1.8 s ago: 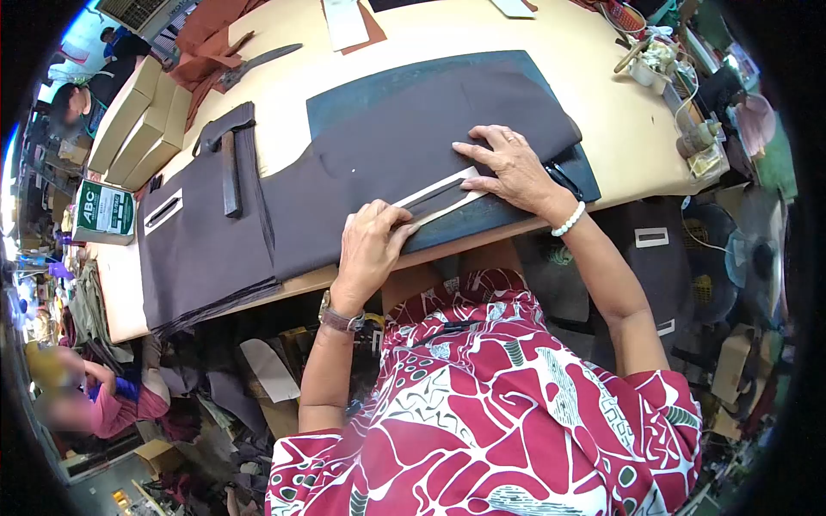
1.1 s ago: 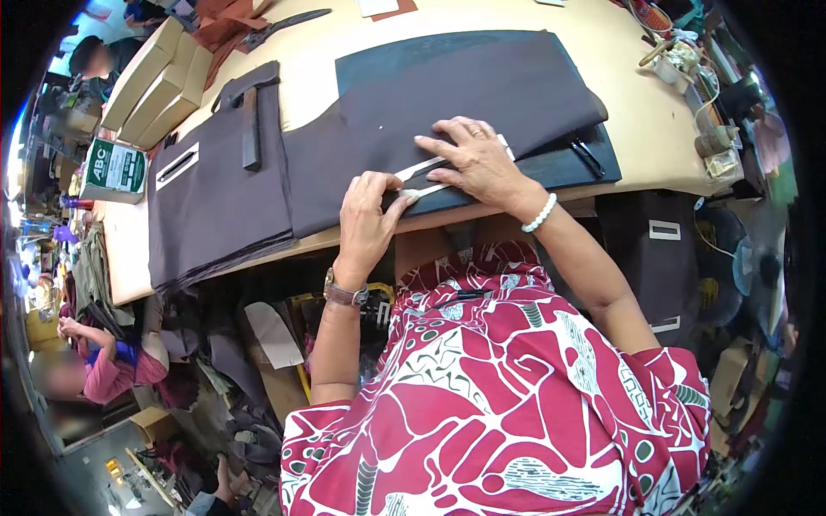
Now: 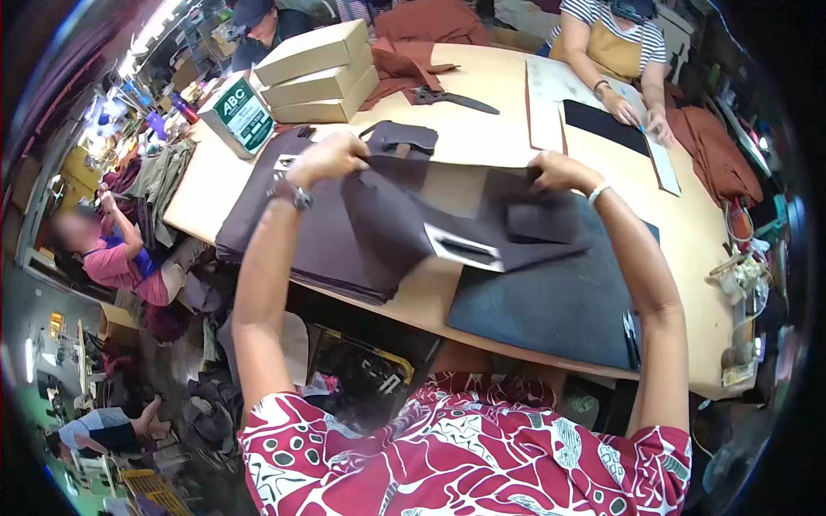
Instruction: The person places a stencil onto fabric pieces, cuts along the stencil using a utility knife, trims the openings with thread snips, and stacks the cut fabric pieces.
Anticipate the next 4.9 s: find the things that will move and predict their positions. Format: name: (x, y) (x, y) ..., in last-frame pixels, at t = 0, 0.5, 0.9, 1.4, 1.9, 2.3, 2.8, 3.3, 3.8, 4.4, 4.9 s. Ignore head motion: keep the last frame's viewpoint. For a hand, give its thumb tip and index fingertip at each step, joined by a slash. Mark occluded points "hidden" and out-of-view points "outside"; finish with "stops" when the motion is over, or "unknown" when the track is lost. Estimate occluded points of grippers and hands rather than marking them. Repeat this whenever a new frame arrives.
dark brown fabric piece with white rectangular frame: (458, 226) (397, 64) (329, 142) (331, 209) (341, 209) (346, 205) (327, 215) (329, 218) (340, 211) stops
hammer with dark handle: (403, 148) (403, 148) (403, 148) (403, 148) (403, 148) (403, 148) (403, 148) (425, 169) (444, 187) (450, 157) (420, 149)
left hand: (362, 167)/(365, 161) (254, 30)/(261, 18) (226, 174)/(227, 160) (248, 250)/(251, 237) (302, 174)/(293, 159) (311, 155)/(314, 157) (355, 156)/(342, 145) (361, 157)/(342, 146) (371, 162)/(342, 148) (377, 165)/(344, 148) (358, 158)/(343, 149)
right hand: (538, 187)/(532, 178) (517, 19)/(513, 5) (433, 166)/(417, 151) (408, 260)/(400, 251) (403, 270)/(393, 256) (396, 272)/(390, 260) (414, 174)/(413, 172) (399, 147)/(409, 144) (433, 180)/(436, 167) (437, 158)/(450, 134) (403, 184)/(416, 160)

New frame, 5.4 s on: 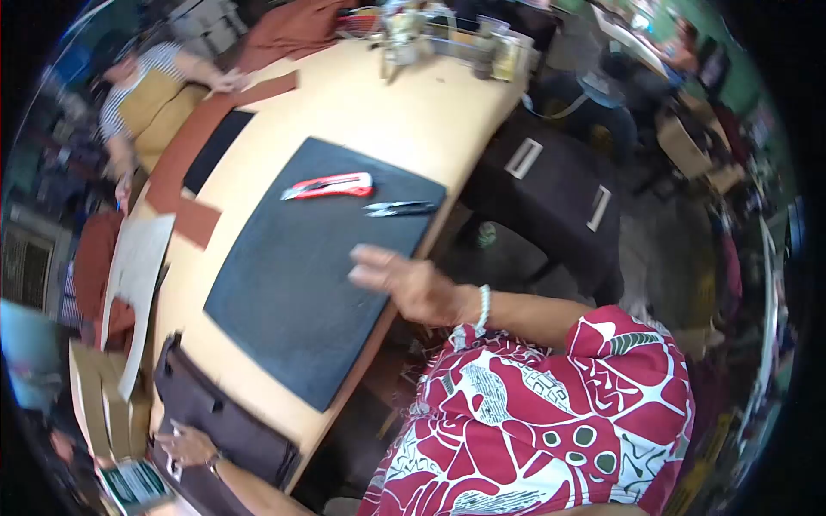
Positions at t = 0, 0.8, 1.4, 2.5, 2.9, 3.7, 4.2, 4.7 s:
dark brown fabric piece with white rectangular frame: (536, 181) (533, 197) (538, 172) (467, 159) (425, 122) (337, 169) (159, 292) (138, 382)
left hand: (169, 420)/(155, 434) (319, 311)/(281, 300) (311, 316)/(278, 308) (422, 165)/(427, 152) (394, 106)/(398, 99) (217, 50)/(215, 59) unknown
right hand: (393, 286)/(359, 275) (602, 192)/(613, 195) (589, 144)/(580, 143) (494, 190)/(491, 178) (491, 201)/(487, 181) (181, 78)/outside (167, 151)/(161, 147) (171, 206)/(155, 207)

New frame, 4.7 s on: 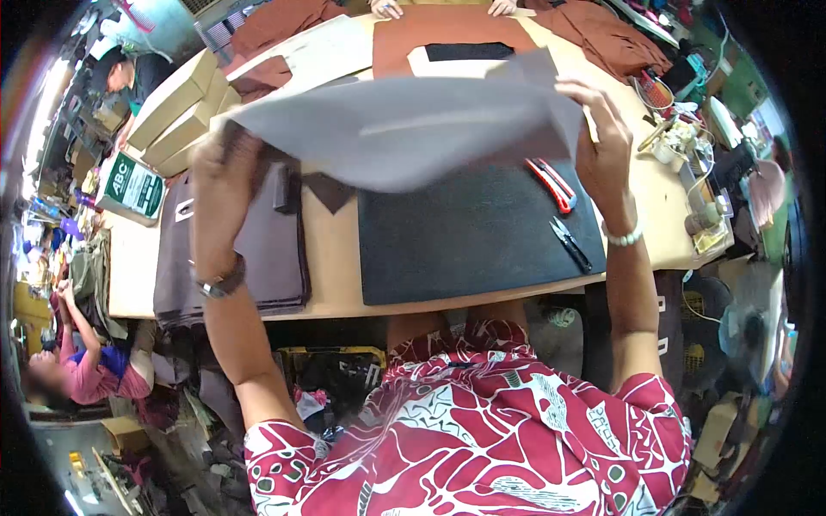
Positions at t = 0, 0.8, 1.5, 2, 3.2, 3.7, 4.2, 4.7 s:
dark brown fabric piece with white rectangular frame: (407, 129) (448, 232) (443, 222) (442, 220) (406, 73) (418, 229) (425, 237) (417, 235)
black thread snips: (570, 244) (570, 244) (570, 244) (570, 244) (570, 244) (580, 246) (589, 248) (626, 247)
left hand: (253, 129)/(255, 115) (383, 142)/(377, 139) (377, 133)/(373, 129) (379, 129)/(375, 125) (250, 131)/(271, 100) (323, 299)/(345, 276) (516, 285)/(499, 245) (530, 297)/(514, 257)
right hand: (573, 102)/(563, 86) (506, 111)/(506, 89) (466, 290)/(455, 272) (467, 292)/(458, 283) (531, 73)/(528, 52) (542, 261)/(530, 250) (582, 254)/(593, 229) (630, 251)/(634, 247)

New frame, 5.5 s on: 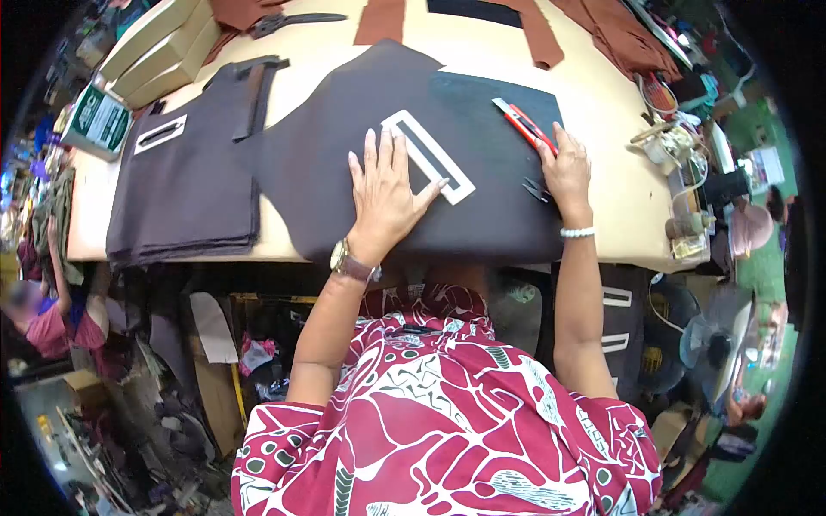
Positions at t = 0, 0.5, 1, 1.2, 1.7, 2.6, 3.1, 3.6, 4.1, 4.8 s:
red utility knife: (527, 128) (458, 130) (443, 155) (434, 149) (433, 149) (414, 128) (432, 143) (469, 186) (533, 160) (524, 128)
right hand: (544, 145)/(556, 128) (492, 147)/(491, 132) (470, 173)/(471, 141) (459, 169)/(454, 137) (451, 168)/(440, 138) (435, 135)/(428, 128) (460, 157)/(439, 138) (506, 217)/(480, 180) (544, 165)/(540, 157) (547, 135)/(554, 127)

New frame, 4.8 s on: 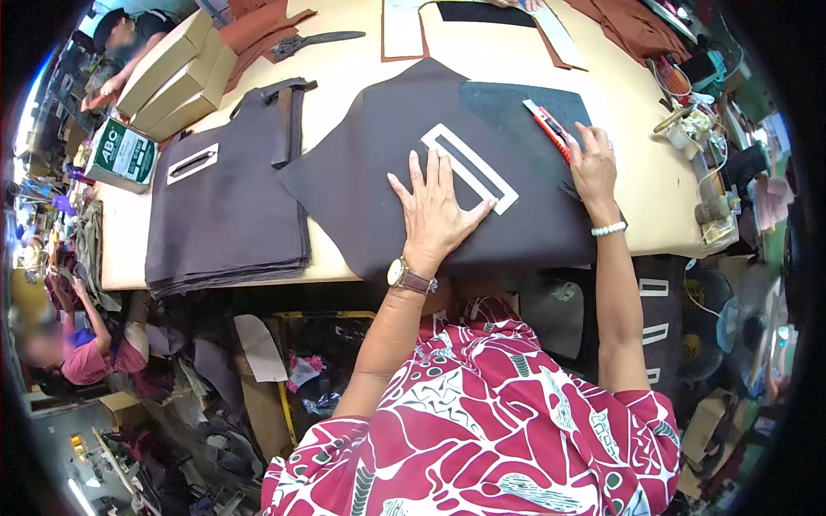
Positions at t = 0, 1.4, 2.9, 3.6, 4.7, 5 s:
dark brown fabric piece with white rectangular frame: (426, 174) (426, 174) (441, 170) (449, 177) (463, 193) (459, 182)
black thread snips: (569, 192) (582, 225) (547, 178) (555, 214) (536, 224) (506, 186)
left hand: (490, 203)/(438, 153) (488, 203)/(434, 155) (341, 158)/(325, 151) (387, 143)/(394, 152) (440, 147)/(426, 145) (453, 144)/(450, 135)
right hand: (573, 135)/(580, 126) (576, 200)/(583, 201) (524, 161)/(525, 157) (534, 207)/(542, 182) (522, 215)/(522, 198) (509, 185)/(507, 185)

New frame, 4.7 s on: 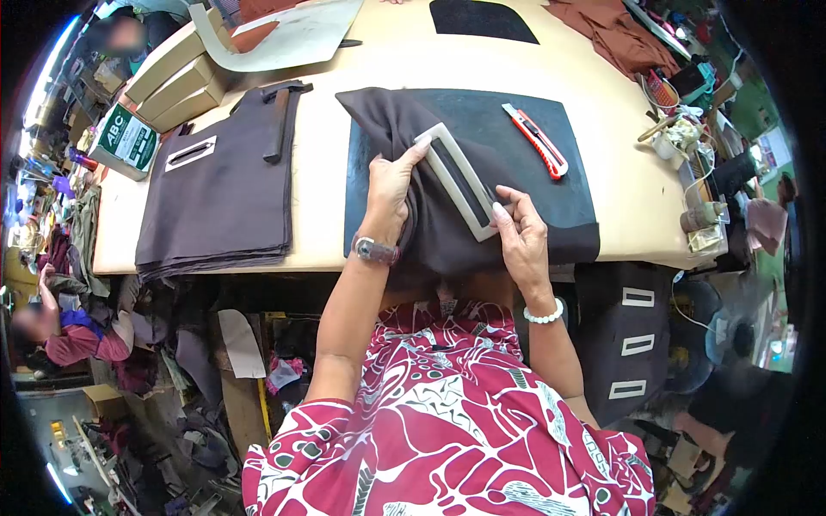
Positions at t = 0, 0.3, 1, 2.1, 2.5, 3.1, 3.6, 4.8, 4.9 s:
dark brown fabric piece with white rectangular frame: (445, 193) (441, 176) (439, 164) (450, 158) (453, 161) (453, 192) (433, 212) (346, 225) (285, 187)
black thread snips: (507, 210) (472, 174) (472, 167) (487, 180) (494, 185) (575, 221) stops
left hand: (421, 144)/(410, 144) (429, 134)/(427, 128) (452, 134)/(448, 134) (465, 150)/(467, 145) (466, 152)/(464, 148) (455, 164)/(457, 162) (426, 173)/(422, 167) (284, 175)/(275, 169) (231, 169)/(228, 176)
right hand: (497, 208)/(498, 193) (483, 175)/(482, 177) (480, 155)/(481, 158) (500, 173)/(501, 176) (508, 181)/(507, 183) (500, 199)/(502, 173) (448, 162)/(450, 157) (557, 131)/(556, 124) (571, 168)/(579, 161)

